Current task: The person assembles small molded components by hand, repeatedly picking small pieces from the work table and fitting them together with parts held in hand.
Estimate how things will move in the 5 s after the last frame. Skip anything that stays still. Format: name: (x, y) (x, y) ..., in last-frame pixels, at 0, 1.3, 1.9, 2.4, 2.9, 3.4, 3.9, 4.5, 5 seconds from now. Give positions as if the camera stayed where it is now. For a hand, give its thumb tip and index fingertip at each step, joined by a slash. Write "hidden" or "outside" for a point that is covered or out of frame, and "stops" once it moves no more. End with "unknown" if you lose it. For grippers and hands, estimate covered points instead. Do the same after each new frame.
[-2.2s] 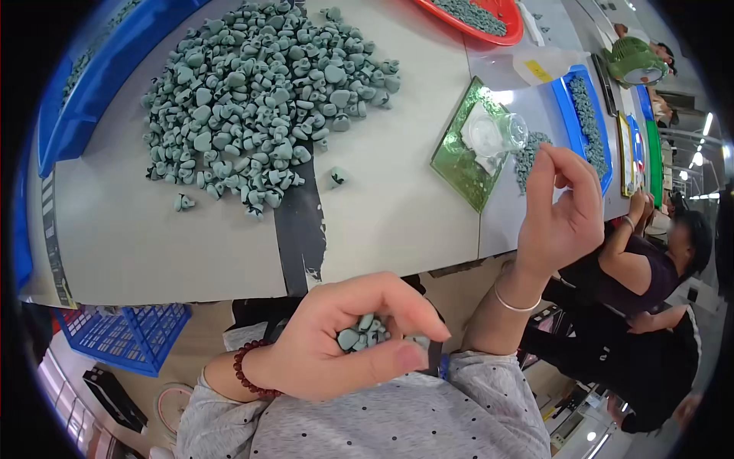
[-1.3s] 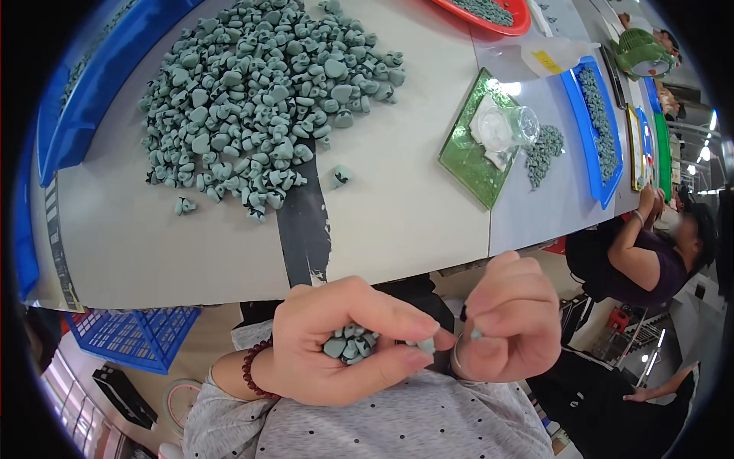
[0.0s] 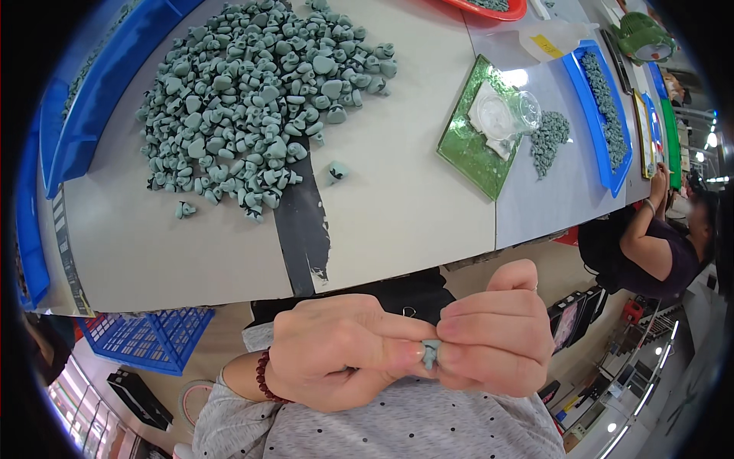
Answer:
handful of grey-green molded parts: hidden hidden (356, 344) (330, 339) (339, 337) (349, 354) (346, 357) (349, 363) (373, 332)
left hand: (406, 346)/(411, 350) (405, 330)/(402, 357) (407, 339)/(403, 362) (339, 279)/(344, 316) (358, 293)/(357, 312) (370, 311)/(365, 334) (373, 313)/(371, 333) (354, 310)/(382, 343) (423, 335)/(425, 330)
right hand: (436, 343)/(444, 340) (581, 428)/(564, 394) unknown

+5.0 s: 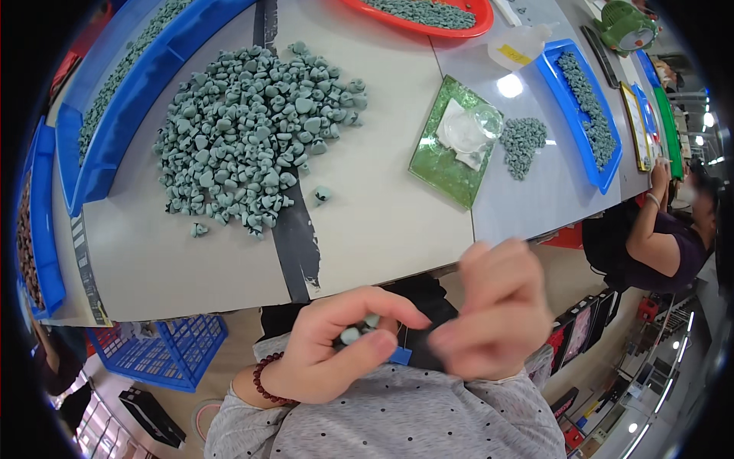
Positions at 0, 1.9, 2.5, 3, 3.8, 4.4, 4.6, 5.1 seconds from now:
handful of grey-green molded parts: (356, 332) (316, 341) (321, 359) (322, 343) (338, 336) (351, 330) (360, 318) hidden
tiny grey-green molded piece: hidden (522, 151) (418, 346) (414, 346) (389, 342) (414, 348) (433, 327) hidden
grey-green molded body part: hidden (362, 355) (372, 362) (377, 358) (385, 351) (407, 346) (430, 327) hidden
left hand: (396, 333)/(406, 331) (364, 365)/(366, 362) (398, 389)/(371, 350) (378, 365)/(367, 342) (375, 351)/(380, 350) (413, 355)/(383, 323) (392, 343)/(381, 331) (354, 320)/(367, 354)
right hand: (436, 317)/(447, 313) (526, 157)/(533, 152) (419, 340)/(423, 329) (415, 343)/(418, 332) (415, 339)/(410, 336) (409, 346)/(416, 324) (428, 315)/(438, 296) (597, 152)/(600, 143)

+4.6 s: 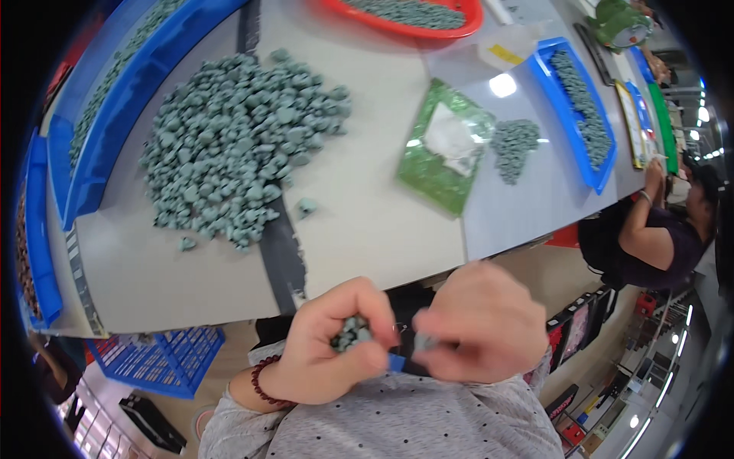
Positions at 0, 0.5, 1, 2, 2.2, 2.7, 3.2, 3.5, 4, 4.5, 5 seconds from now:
handful of grey-green molded parts: (351, 334) hidden hidden (350, 358) (349, 362) (340, 348) (328, 340) (315, 338) (304, 358) (314, 358) (317, 373)
tiny grey-green molded piece: hidden hidden (532, 155) (402, 354) (398, 353) (457, 239) (496, 138) (491, 138) (405, 354) (403, 348) (392, 359)
grey-green molded body part: hidden hidden hidden hidden hidden hidden (350, 341) (362, 339) (364, 363) (374, 363) (384, 363)
left hand: (383, 362)/(374, 345) (344, 338)/(360, 369) (356, 349)/(368, 368) (391, 359)/(380, 360) (389, 358)/(381, 357) (384, 347)/(388, 340) (366, 362)/(369, 326) (375, 364)/(366, 334) (370, 374)/(347, 348) (373, 370)/(352, 345) (384, 376)/(370, 360)
right hand: (421, 328)/(430, 312) (594, 153)/(598, 144) (545, 161)/(545, 155) (405, 351)/(410, 351) (403, 345)/(410, 348) (454, 289)/(469, 288) (510, 144)/(516, 141) (507, 143)/(510, 140) (406, 338)/(409, 336) (404, 339)/(409, 338) (398, 364)/(410, 340)

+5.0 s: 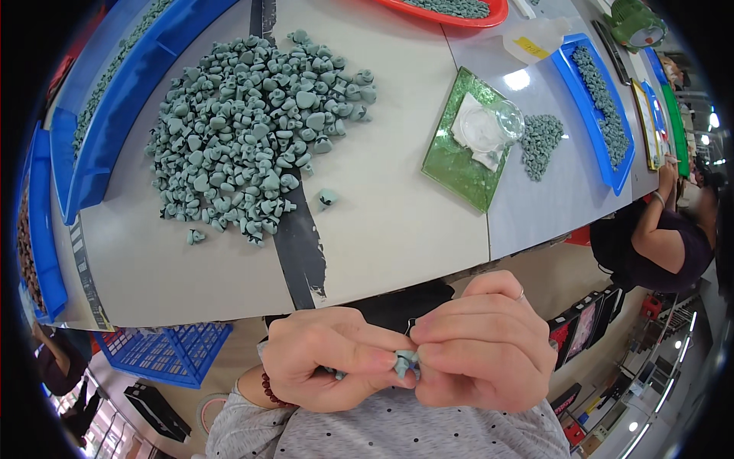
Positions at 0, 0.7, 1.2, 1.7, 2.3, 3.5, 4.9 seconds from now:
handful of grey-green molded parts: (334, 372) (347, 352) (365, 335) (340, 337) (360, 334) (366, 360) (335, 337)
tiny grey-green molded piece: (414, 359) (417, 351) (435, 357) hidden hidden hidden hidden
grey-green molded body part: (405, 363) (410, 353) (429, 356) hidden hidden hidden hidden
tiny grey-green molded piece: hidden hidden hidden hidden (535, 181) (429, 333) (551, 153)
left hand: (403, 376)/(391, 359) (415, 365)/(402, 342) (414, 363)/(411, 338) (320, 254)/(338, 297) (345, 256)/(371, 300) (403, 330)/(417, 328) (381, 361)/(390, 333)
right hand: (420, 364)/(434, 340) (428, 348)/(431, 340) (425, 354)/(439, 318) (621, 161)/(622, 149) (551, 190)/(554, 184) (433, 329)/(440, 319) (543, 160)/(554, 157)

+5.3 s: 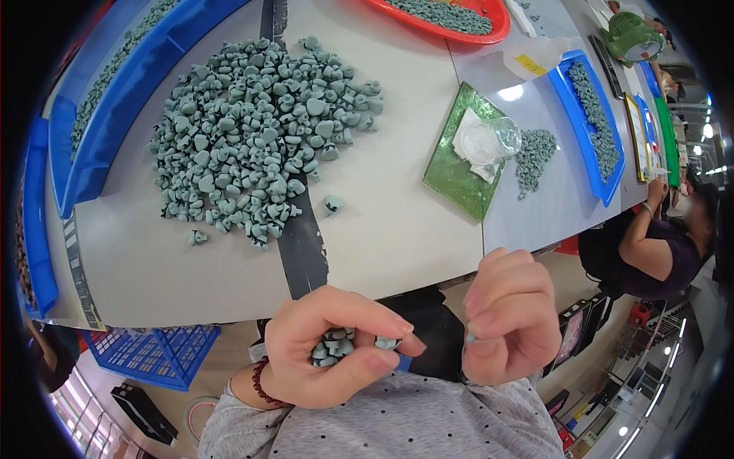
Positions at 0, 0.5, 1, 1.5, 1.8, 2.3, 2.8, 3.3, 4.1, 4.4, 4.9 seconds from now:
handful of grey-green molded parts: (333, 347) (329, 354) (332, 370) (330, 374) (341, 356) (320, 369) (353, 365) (385, 360) (364, 334) (377, 349) (376, 350)
tiny grey-green molded piece: (470, 339) (462, 344) (415, 348) (404, 346) (420, 340) (588, 186) hidden hidden hidden hidden hidden
grey-green molded body part: (387, 343) (394, 347) (402, 352) (397, 350) (410, 345) (587, 188) hidden hidden hidden hidden hidden
tiny grey-green molded piece: hidden hidden hidden hidden hidden hidden (519, 197) (507, 188) (467, 299) (439, 355) (426, 343)
left hand: (399, 353)/(392, 327) (389, 347)/(413, 320) (395, 363)/(396, 345) (393, 349)/(379, 347) (410, 350)/(382, 325) (292, 276)/(308, 344) (359, 281)/(361, 337) (394, 306)/(401, 351) (414, 340)/(418, 330) (424, 357)/(427, 352) (418, 350)/(406, 353)
right hand: (458, 323)/(478, 323) (446, 331)/(461, 326) (416, 339)/(425, 330) (412, 354)/(419, 335) (416, 346)/(429, 335) (582, 192)/(593, 178) (535, 212)/(538, 204) (522, 201)/(524, 194) (489, 290)/(505, 289) (437, 342)/(443, 342) (433, 328)/(437, 333)

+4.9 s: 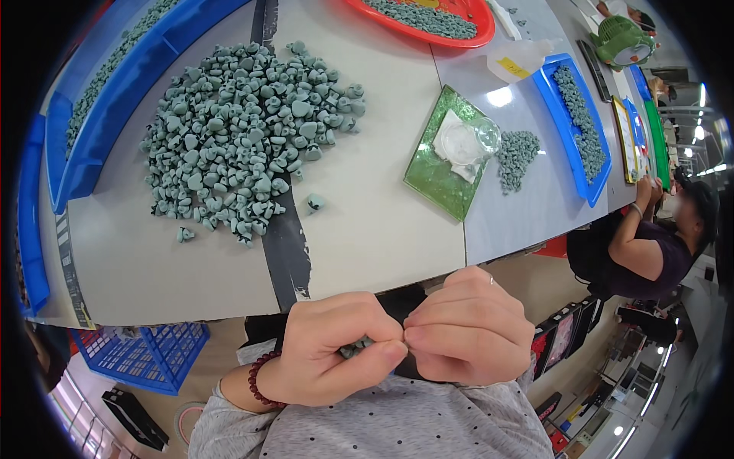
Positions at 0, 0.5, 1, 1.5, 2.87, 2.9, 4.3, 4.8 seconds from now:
handful of grey-green molded parts: (356, 347) (353, 336) (355, 339) (345, 318) (314, 347) (314, 348) (334, 331) (322, 354)
tiny grey-green molded piece: (406, 341) (401, 333) (463, 230) (502, 148) (396, 336) (395, 336) (405, 345) hidden
grey-green molded body part: hidden hidden hidden hidden (379, 339) (378, 340) (397, 341) hidden
left hand: (397, 347)/(386, 350) (391, 333)/(380, 339) (394, 339)/(385, 342) (371, 317)/(378, 334) (377, 347)/(347, 325) (376, 348)/(346, 328) (396, 342)/(359, 311) (345, 323)/(335, 352)
right hand: (413, 326)/(416, 329) (408, 325)/(409, 316) (416, 337)/(419, 324) (509, 156)/(517, 150) (408, 325)/(410, 323) (407, 324)/(410, 323) (401, 339)/(392, 317) (592, 170)/(599, 165)

